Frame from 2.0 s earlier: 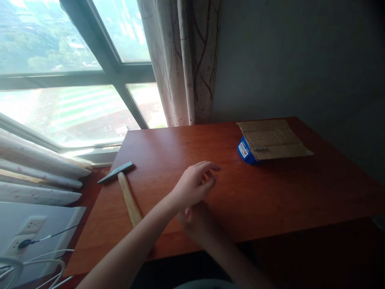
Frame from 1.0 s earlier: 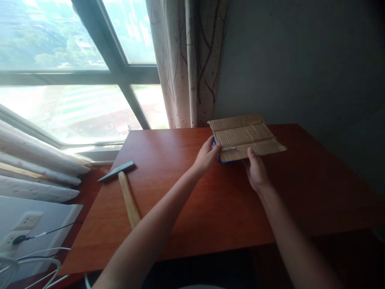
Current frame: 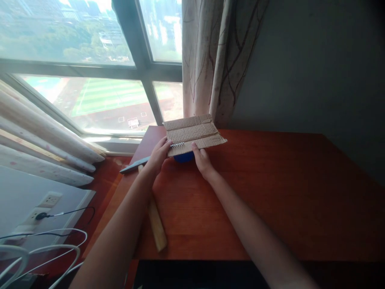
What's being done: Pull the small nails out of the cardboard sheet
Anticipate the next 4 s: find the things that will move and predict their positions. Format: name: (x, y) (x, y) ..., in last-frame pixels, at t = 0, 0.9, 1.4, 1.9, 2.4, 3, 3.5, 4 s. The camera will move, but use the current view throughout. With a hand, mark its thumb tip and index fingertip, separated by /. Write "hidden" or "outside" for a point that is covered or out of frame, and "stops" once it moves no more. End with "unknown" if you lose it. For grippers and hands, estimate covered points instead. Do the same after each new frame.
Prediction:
small metal nail: hidden hidden hidden (173, 148) (173, 146) (159, 152) (161, 173) (163, 174)
left hand: (175, 141)/(177, 137) (174, 141)/(176, 137) (167, 139)/(165, 136) (174, 148)/(173, 148) (172, 143)/(172, 144) (162, 146)/(161, 147) (161, 173)/(162, 173) (163, 175)/(163, 176)
right hand: (193, 142)/(187, 146) (182, 146)/(181, 136) (179, 151)/(179, 140) stops

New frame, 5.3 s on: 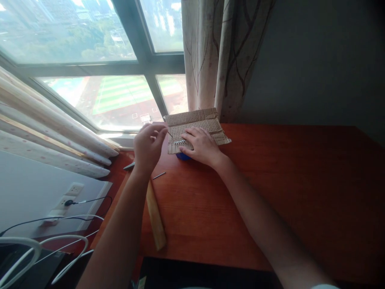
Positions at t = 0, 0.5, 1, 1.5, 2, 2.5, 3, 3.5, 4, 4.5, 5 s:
small metal nail: (170, 134) (157, 165) (161, 171) stops
small metal nail: (175, 144) (175, 144) (175, 144) (176, 144) (158, 152) (161, 174) (164, 180) stops
small metal nail: hidden hidden hidden hidden (177, 144) (177, 144) (177, 144) (177, 144) (178, 143) (164, 143) (164, 172)
left hand: (166, 131)/(167, 131) (158, 165)/(160, 162) (157, 160)/(160, 156) (176, 144)/(176, 145) (156, 150)/(155, 148) (163, 173)/(163, 172) (159, 162)/(159, 159) (163, 155)/(164, 152) (177, 142)/(178, 142) (158, 139)/(159, 138) (163, 169)/(162, 170)

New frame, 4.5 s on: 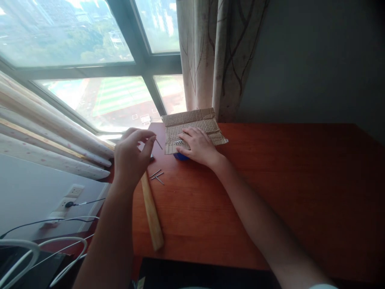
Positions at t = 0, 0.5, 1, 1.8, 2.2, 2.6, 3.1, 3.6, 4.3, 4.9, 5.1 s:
small metal nail: (159, 144) (160, 173) (163, 178) stops
small metal nail: (176, 144) (176, 144) (176, 144) (164, 132) (156, 166) (157, 172) (157, 174) (157, 174) (157, 174) hidden hidden
small metal nail: hidden hidden hidden (177, 143) (177, 143) (177, 143) (177, 143) (177, 143) (167, 129) (154, 169) (155, 170)
left hand: (153, 139)/(154, 139) (160, 170)/(159, 171) (157, 153)/(158, 152) (158, 131)/(158, 130) (154, 161)/(152, 157) (156, 170)/(154, 169) (155, 166)/(155, 166) (172, 145)/(171, 143) (162, 127)/(163, 126) (154, 169)/(154, 167) (154, 170)/(156, 168)

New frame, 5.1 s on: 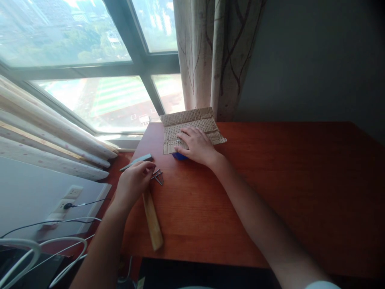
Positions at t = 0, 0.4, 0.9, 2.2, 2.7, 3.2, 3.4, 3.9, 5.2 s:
small metal nail: (178, 142) (178, 142) (178, 142) (153, 162) (158, 169) hidden hidden hidden hidden
small metal nail: hidden hidden (180, 142) (180, 142) (180, 142) (180, 142) (180, 142) (179, 139) (158, 171)
left hand: (153, 170)/(155, 168) (155, 168)/(156, 168) (163, 147)/(165, 145) (151, 162)/(152, 159) (157, 168)/(158, 166) (170, 145)/(171, 144) (177, 140)/(177, 140) (177, 137)/(179, 137) (158, 169)/(157, 169)

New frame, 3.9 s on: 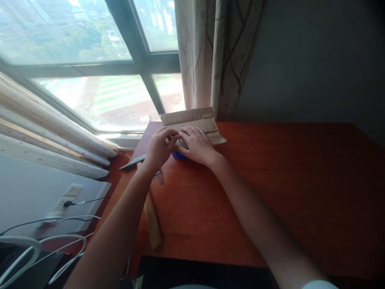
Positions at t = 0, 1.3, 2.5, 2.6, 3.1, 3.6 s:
brown corrugated cardboard sheet: (191, 129) (191, 129) (192, 131) (191, 131) (187, 133) (185, 134)
small metal nail: (179, 139) (158, 170) hidden hidden hidden hidden
left hand: (178, 137)/(179, 137) (158, 169)/(157, 168) (160, 163)/(160, 163) (164, 161)/(165, 161) (167, 160)/(166, 162) (167, 160)/(168, 160)
right hand: (176, 147)/(177, 134) (175, 147)/(178, 134) (175, 147)/(177, 135) (174, 148)/(176, 135) (167, 156)/(166, 142) (165, 152)/(161, 146)

